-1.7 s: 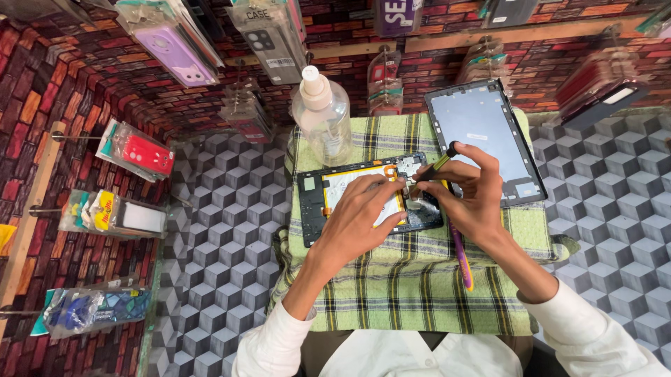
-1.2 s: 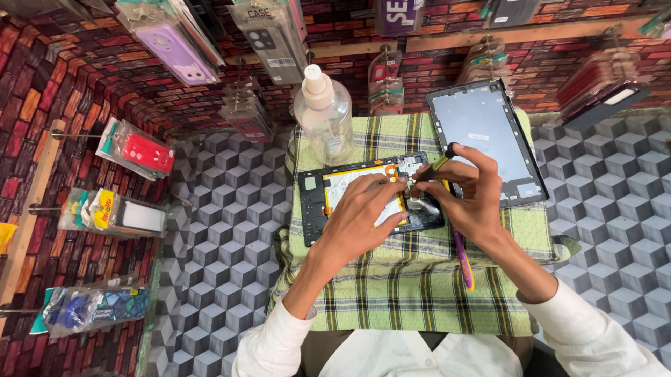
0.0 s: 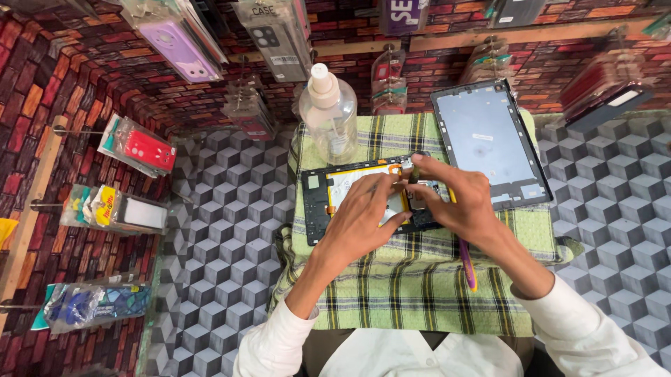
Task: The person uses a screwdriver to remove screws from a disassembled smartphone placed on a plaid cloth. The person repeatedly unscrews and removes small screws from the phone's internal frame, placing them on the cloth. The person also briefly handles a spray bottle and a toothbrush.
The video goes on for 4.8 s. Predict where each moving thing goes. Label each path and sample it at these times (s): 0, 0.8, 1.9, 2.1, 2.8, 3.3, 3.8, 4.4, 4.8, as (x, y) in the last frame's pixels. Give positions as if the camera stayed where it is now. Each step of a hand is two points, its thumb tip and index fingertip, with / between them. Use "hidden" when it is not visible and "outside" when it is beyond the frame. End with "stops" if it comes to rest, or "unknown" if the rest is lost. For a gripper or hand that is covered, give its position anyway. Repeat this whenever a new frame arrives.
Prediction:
black and yellow-green precision screwdriver: (412, 176) (410, 178) (421, 175) (423, 175) (422, 173) (415, 175) (419, 176) (423, 174) (435, 162)
left hand: (406, 217)/(397, 179) (408, 217)/(395, 172) (406, 214)/(395, 166) (406, 214)/(398, 167) (408, 214)/(399, 161) (408, 212)/(399, 162) (408, 213)/(401, 163) stops
right hand: (414, 188)/(420, 154) (412, 194)/(412, 162) (417, 194)/(429, 152) (413, 193)/(433, 154) (408, 190)/(428, 145) (407, 196)/(422, 153) (416, 189)/(427, 156) (410, 189)/(431, 149) (425, 175)/(460, 131)

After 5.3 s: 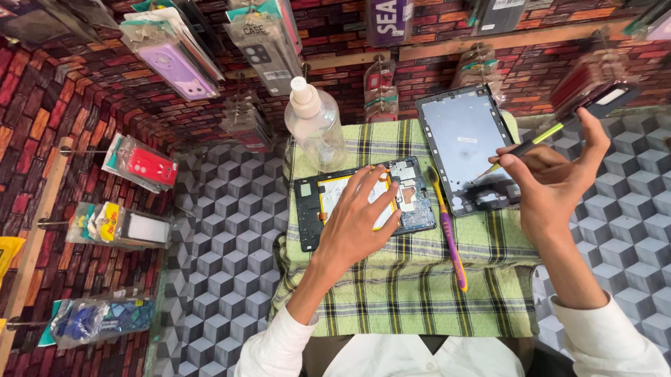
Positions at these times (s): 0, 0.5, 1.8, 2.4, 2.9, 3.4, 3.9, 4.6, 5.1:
black and yellow-green precision screwdriver: (527, 145) (520, 155) (507, 166) (494, 165) (494, 165) (500, 164) (448, 187) (427, 194) (434, 190)
left hand: (396, 213)/(395, 188) (397, 214)/(404, 194) (382, 199)/(398, 177) (378, 200)/(396, 176) (379, 200)/(396, 177) (388, 206)/(396, 181) (392, 211)/(395, 190) (386, 206)/(393, 191) (401, 223)/(400, 200)
right hand: (504, 159)/(573, 121) (495, 168)/(559, 135) (489, 175)/(541, 156) (476, 177)/(523, 152) (476, 176)/(524, 152) (478, 175)/(531, 152) (436, 199)/(476, 172) (422, 207)/(450, 173) (426, 203)/(460, 167)

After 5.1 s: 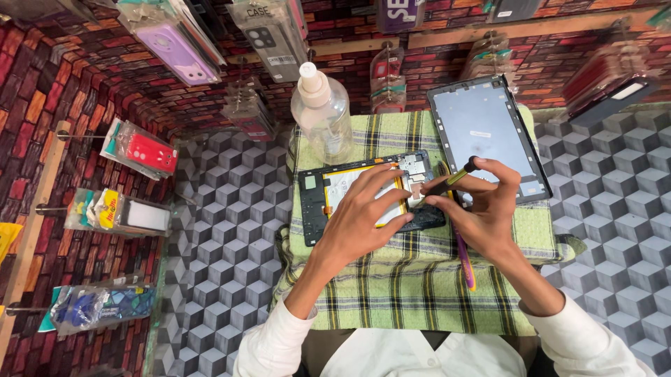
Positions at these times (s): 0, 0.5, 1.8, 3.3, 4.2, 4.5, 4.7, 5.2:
left hand: (409, 218)/(408, 195) (403, 215)/(405, 204) (404, 222)/(404, 213) (405, 226)/(402, 217) (404, 226)/(402, 216) (404, 226)/(403, 215) (405, 228)/(404, 215) (403, 211)/(410, 187)

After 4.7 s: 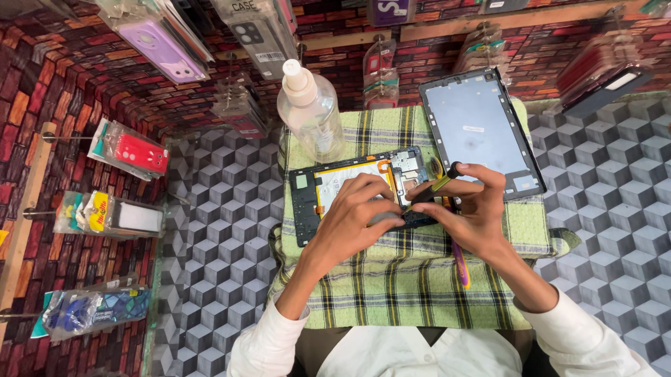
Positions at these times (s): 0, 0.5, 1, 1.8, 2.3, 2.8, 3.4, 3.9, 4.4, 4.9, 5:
black and yellow-green precision screwdriver: (432, 190) (437, 180) (431, 182) (416, 192) (419, 191) (411, 193) (404, 198) (410, 197) stops
left hand: (399, 227)/(397, 214) (397, 210)/(403, 186) (396, 209)/(402, 187) (390, 206)/(401, 182) (390, 203)/(399, 182) (388, 207)/(399, 184) (388, 208)/(400, 192) (391, 206)/(399, 183) stops
right hand: (421, 206)/(458, 167) (427, 193)/(464, 157) (423, 196)/(456, 159) (409, 206)/(423, 177) (403, 207)/(424, 177) (395, 207)/(419, 179) (404, 211)/(408, 184) (413, 205)/(416, 185) (409, 204)/(423, 182) (410, 202)/(416, 183) (406, 199)/(415, 177)

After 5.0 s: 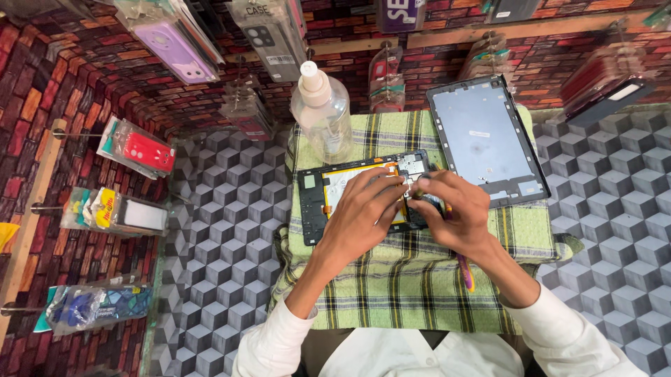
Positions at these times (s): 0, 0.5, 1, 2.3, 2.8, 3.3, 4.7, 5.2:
black and yellow-green precision screwdriver: (416, 194) (427, 189) (428, 192) (421, 196) (418, 197) (415, 199) (524, 158) (526, 160)
right hand: (410, 199)/(421, 178) (417, 194)/(437, 170) (414, 198)/(435, 179) (408, 202)/(426, 181) (415, 206)/(428, 182) (412, 207)/(425, 185) (509, 165)/(563, 146) (510, 166)/(566, 148)

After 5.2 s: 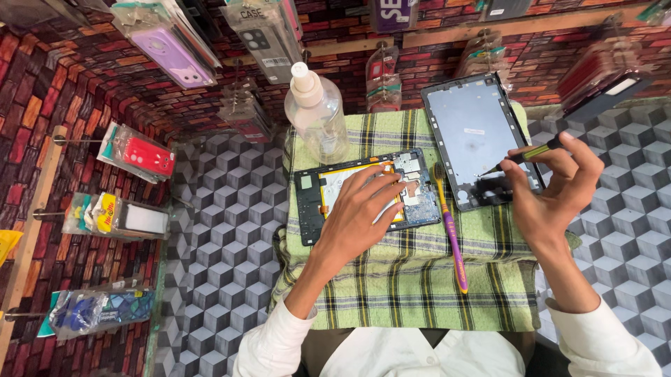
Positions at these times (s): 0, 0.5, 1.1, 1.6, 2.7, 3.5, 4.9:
black and yellow-green precision screwdriver: (522, 157) (527, 156) (533, 155) (453, 176) (442, 176) (441, 176) (468, 166)
left hand: (400, 206)/(408, 183) (399, 207)/(411, 183) (400, 205)/(410, 183) (405, 219)/(410, 190) (401, 216)/(401, 206) (402, 217)/(400, 207) (401, 214)/(399, 201)
right hand: (507, 164)/(562, 144) (513, 161)/(564, 143) (518, 161)/(577, 143) (441, 185)/(486, 151) (430, 186)/(475, 147) (430, 185)/(473, 147) (454, 176)/(499, 139)

